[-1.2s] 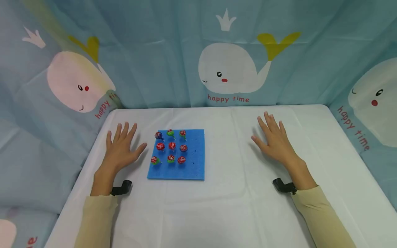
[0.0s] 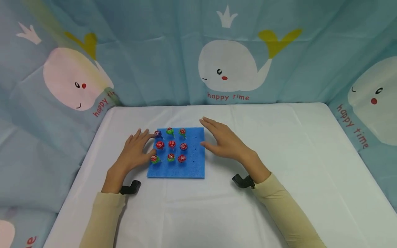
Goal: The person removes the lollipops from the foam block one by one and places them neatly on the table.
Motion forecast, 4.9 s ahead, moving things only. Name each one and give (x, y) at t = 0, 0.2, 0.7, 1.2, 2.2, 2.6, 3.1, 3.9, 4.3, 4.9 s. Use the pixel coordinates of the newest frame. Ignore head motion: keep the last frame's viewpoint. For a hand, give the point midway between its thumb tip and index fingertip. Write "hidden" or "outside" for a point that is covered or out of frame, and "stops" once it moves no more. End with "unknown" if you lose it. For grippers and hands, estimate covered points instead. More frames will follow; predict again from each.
dark red lollipop with yellow stick: (182, 158) (182, 158) (182, 158) (182, 158) (180, 158) (182, 156) (181, 153) (185, 147) (192, 143) (205, 133)
right hand: (197, 133) (187, 141) (180, 155) (176, 162) (175, 161) (177, 158) (175, 156) (179, 150) (186, 145) (199, 135)

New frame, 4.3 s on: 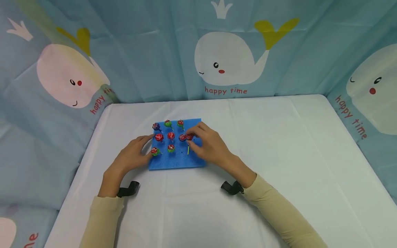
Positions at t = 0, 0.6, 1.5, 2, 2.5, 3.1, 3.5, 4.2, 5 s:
dark red lollipop with yellow stick: (189, 138) (202, 128) (211, 129) stops
right hand: (183, 140) (197, 130) (206, 130) (208, 131) (207, 131) (203, 129) (195, 131) (179, 139) (174, 143)

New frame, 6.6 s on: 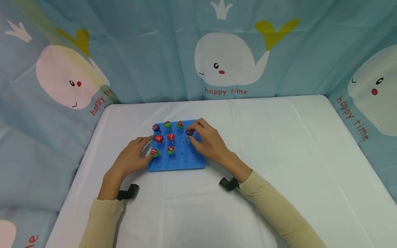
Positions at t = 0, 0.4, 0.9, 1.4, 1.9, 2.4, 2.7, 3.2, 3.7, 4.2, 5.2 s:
purple lollipop: (190, 132) (196, 131) (205, 129) (211, 127) (217, 127) (219, 129) stops
right hand: (184, 135) (190, 133) (200, 130) (206, 128) (212, 128) (214, 130) (213, 130) (212, 131) (213, 130) (213, 131) (198, 126)

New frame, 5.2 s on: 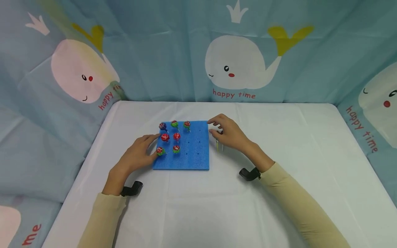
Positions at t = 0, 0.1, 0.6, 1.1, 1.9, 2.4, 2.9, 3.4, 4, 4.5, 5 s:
green lollipop: (187, 125) (187, 125) (187, 125) (187, 125) (186, 126) (187, 126) (187, 125) (188, 123) (200, 120) (209, 123) (222, 124)
right hand: (205, 127) (203, 127) (190, 126) (181, 128) (179, 128) (180, 127) (180, 127) (182, 123) (194, 121) (204, 124) (217, 125)

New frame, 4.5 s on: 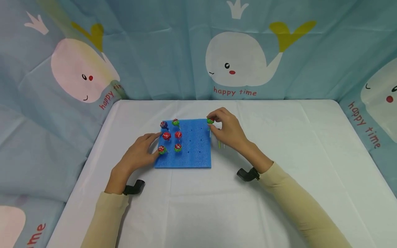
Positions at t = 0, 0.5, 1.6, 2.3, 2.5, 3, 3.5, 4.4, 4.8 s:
green lollipop: (210, 121) (223, 122) (234, 129) stops
right hand: (205, 122) (218, 123) (228, 129) (227, 131) (228, 130) (225, 128) (219, 128) (192, 141) (180, 145)

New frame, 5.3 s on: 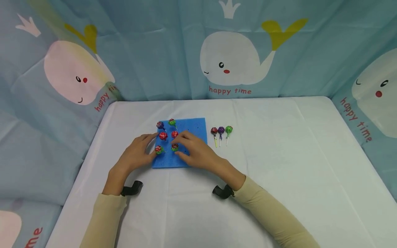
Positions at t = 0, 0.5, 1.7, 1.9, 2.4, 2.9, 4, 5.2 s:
green lollipop: (175, 147) (175, 148) (175, 149) (175, 148) (175, 148) (174, 147) (191, 138) (231, 128)
right hand: (169, 151) (168, 152) (168, 151) (168, 151) (169, 150) (167, 150) (185, 139) (226, 128)

